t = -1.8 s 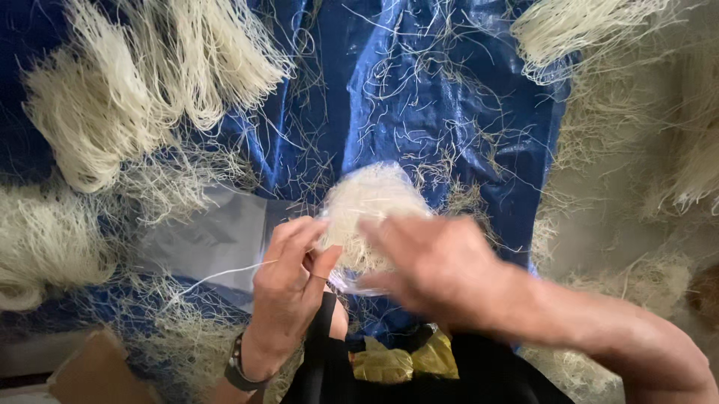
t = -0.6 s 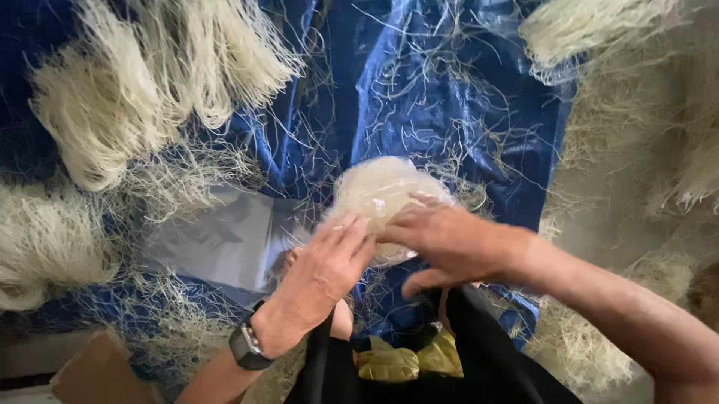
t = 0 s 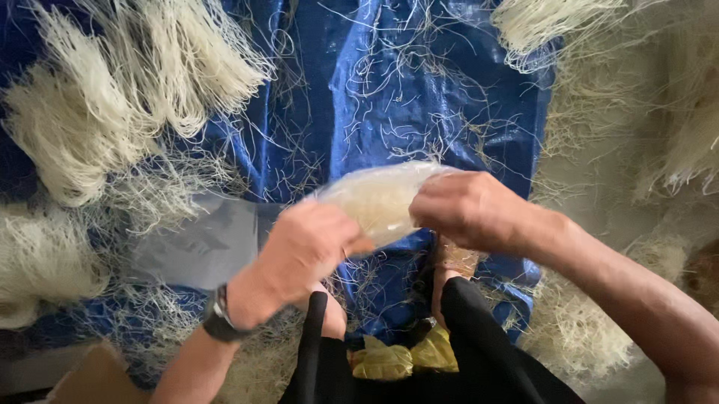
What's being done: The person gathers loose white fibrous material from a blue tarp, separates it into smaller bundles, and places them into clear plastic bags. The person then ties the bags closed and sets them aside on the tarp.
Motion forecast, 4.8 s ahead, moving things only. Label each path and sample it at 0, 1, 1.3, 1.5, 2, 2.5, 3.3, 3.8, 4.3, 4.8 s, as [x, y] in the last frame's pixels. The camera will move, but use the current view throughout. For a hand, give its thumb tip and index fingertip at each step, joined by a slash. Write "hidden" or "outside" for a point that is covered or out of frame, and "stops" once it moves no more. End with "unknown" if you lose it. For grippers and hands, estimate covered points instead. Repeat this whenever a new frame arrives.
clear plastic bag of white fibers: [380, 204] [381, 219] [389, 227] [396, 228] [416, 223] [445, 214] [446, 199] [427, 195] [454, 204] [464, 200]
small tuft of white fiber scraps: hidden hidden hidden hidden hidden hidden hidden [545, 298] [583, 263] [516, 294]
left hand: [366, 242]/[360, 240] [351, 196]/[375, 188] [379, 277]/[344, 197] [360, 253]/[358, 230] [388, 275]/[391, 246] [414, 270]/[416, 261] [417, 242]/[409, 205] [395, 232]/[385, 199] [419, 229]/[412, 221] [444, 275]/[443, 206]
right hand: [421, 217]/[414, 218] [435, 222]/[446, 220] [440, 233]/[441, 247] [469, 236]/[450, 244] [466, 267]/[466, 260] [529, 240]/[543, 203] [520, 266]/[508, 237] [560, 318]/[546, 301] [597, 275]/[606, 265] [547, 281]/[526, 268]

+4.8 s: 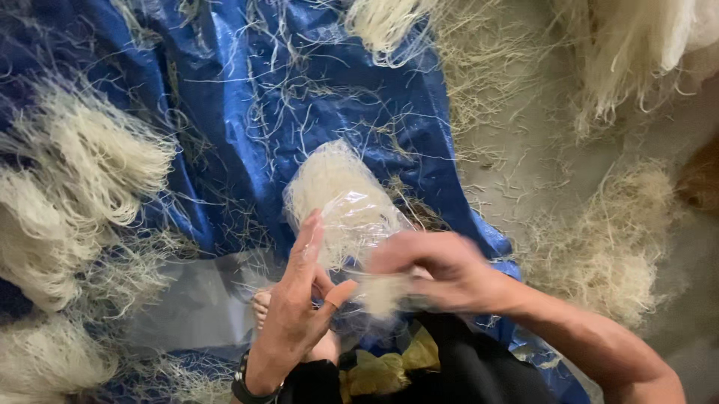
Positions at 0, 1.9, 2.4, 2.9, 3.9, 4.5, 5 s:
clear plastic bag of white fibers: [343, 213] [331, 248] outside hidden hidden hidden hidden
folded bundle of white fibers: [134, 140] [134, 140] [134, 140] [134, 140] [134, 140] [116, 136] [110, 128]
right hand: [407, 273]/[386, 266] [369, 299]/[365, 298] outside [590, 121]/[571, 122] [175, 173]/[168, 137] [147, 202]/[152, 192] [147, 188]/[161, 181]

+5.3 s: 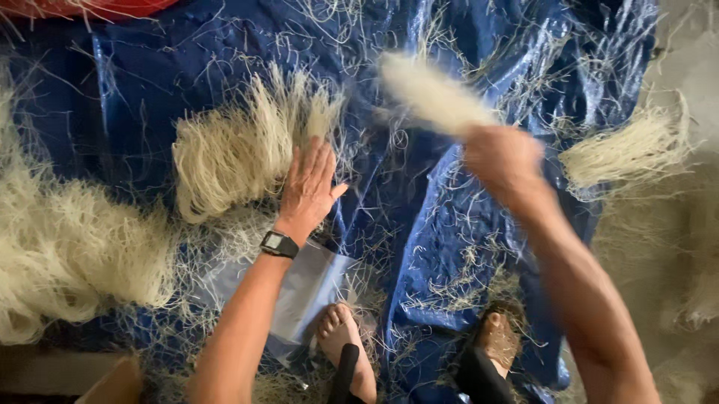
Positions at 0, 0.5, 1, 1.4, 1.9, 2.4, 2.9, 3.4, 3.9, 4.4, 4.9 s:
folded bundle of white fibers: [436, 99] [473, 241] [463, 247] [467, 247] [482, 251] stops
left hand: [350, 186]/[332, 152] [399, 263]/[395, 257] [444, 275]/[435, 279] [448, 270]/[433, 246] [454, 310]/[467, 271] [451, 310]/[464, 285] outside outside outside outside outside
right hand: [469, 154]/[466, 155] [458, 288]/[456, 302] [462, 289]/[454, 313] [467, 285]/[456, 294] [515, 298]/[509, 292] [490, 287]/[479, 278] [516, 315]/[516, 294] [431, 338]/[412, 318] outside outside/[295, 371] [290, 391]/[293, 368]

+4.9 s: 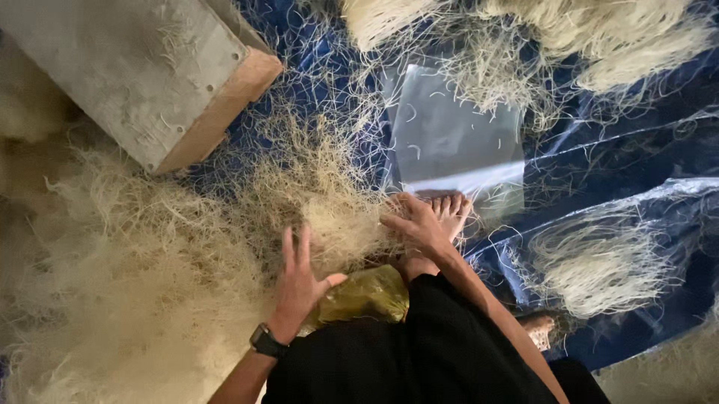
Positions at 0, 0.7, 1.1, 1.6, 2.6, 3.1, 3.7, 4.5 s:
thin bundle of long white fibers: hidden [341, 239] [350, 232] [337, 232] [335, 212] [688, 105] [641, 113] [641, 113]
tangled clump of white fibers: [335, 222] [328, 198] [328, 198] [328, 198] [328, 198] [328, 198] [341, 209] [329, 158]
left hand: [347, 273]/[305, 222] [306, 268]/[308, 252] [282, 263]/[286, 249] [365, 267]/[356, 198] [244, 174]/[261, 171] [341, 252]/[312, 197] [344, 268]/[325, 218] [318, 143]/[294, 122]
right hand: [375, 220]/[385, 206] [370, 263]/[369, 197] [414, 247]/[402, 236] [396, 271]/[399, 251] [395, 232]/[411, 239] [619, 146]/[611, 152] [366, 272]/[352, 221] [346, 168]/[362, 148]

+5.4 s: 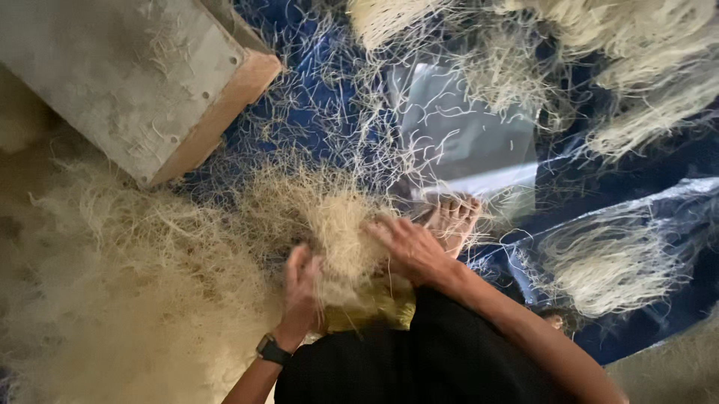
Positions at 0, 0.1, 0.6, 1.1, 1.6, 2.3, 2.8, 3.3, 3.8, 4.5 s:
thin bundle of long white fibers: [652, 118] [652, 118] [652, 118] [652, 118] [652, 118] [652, 118] [652, 118] [670, 97] outside [624, 274]
tangled clump of white fibers: [346, 236] [344, 237] [337, 229] [352, 221] [394, 216] [642, 297] [628, 282] [620, 283] stops
left hand: [324, 285]/[318, 255] [323, 278]/[319, 246] [330, 287]/[319, 264] [389, 306]/[357, 241] [341, 260]/[337, 247] [431, 260]/[429, 236] [527, 218]/[538, 199] [630, 151]/[631, 111] outside [615, 310]/[599, 312]
right hand: [389, 268]/[367, 227] [400, 263]/[373, 219] [377, 251]/[364, 229] [366, 269]/[365, 226] [442, 265]/[431, 230] [633, 303]/[649, 326] [597, 290]/[647, 266] [642, 154]/[641, 146] [717, 267]/[698, 273] [623, 325]/[614, 342]

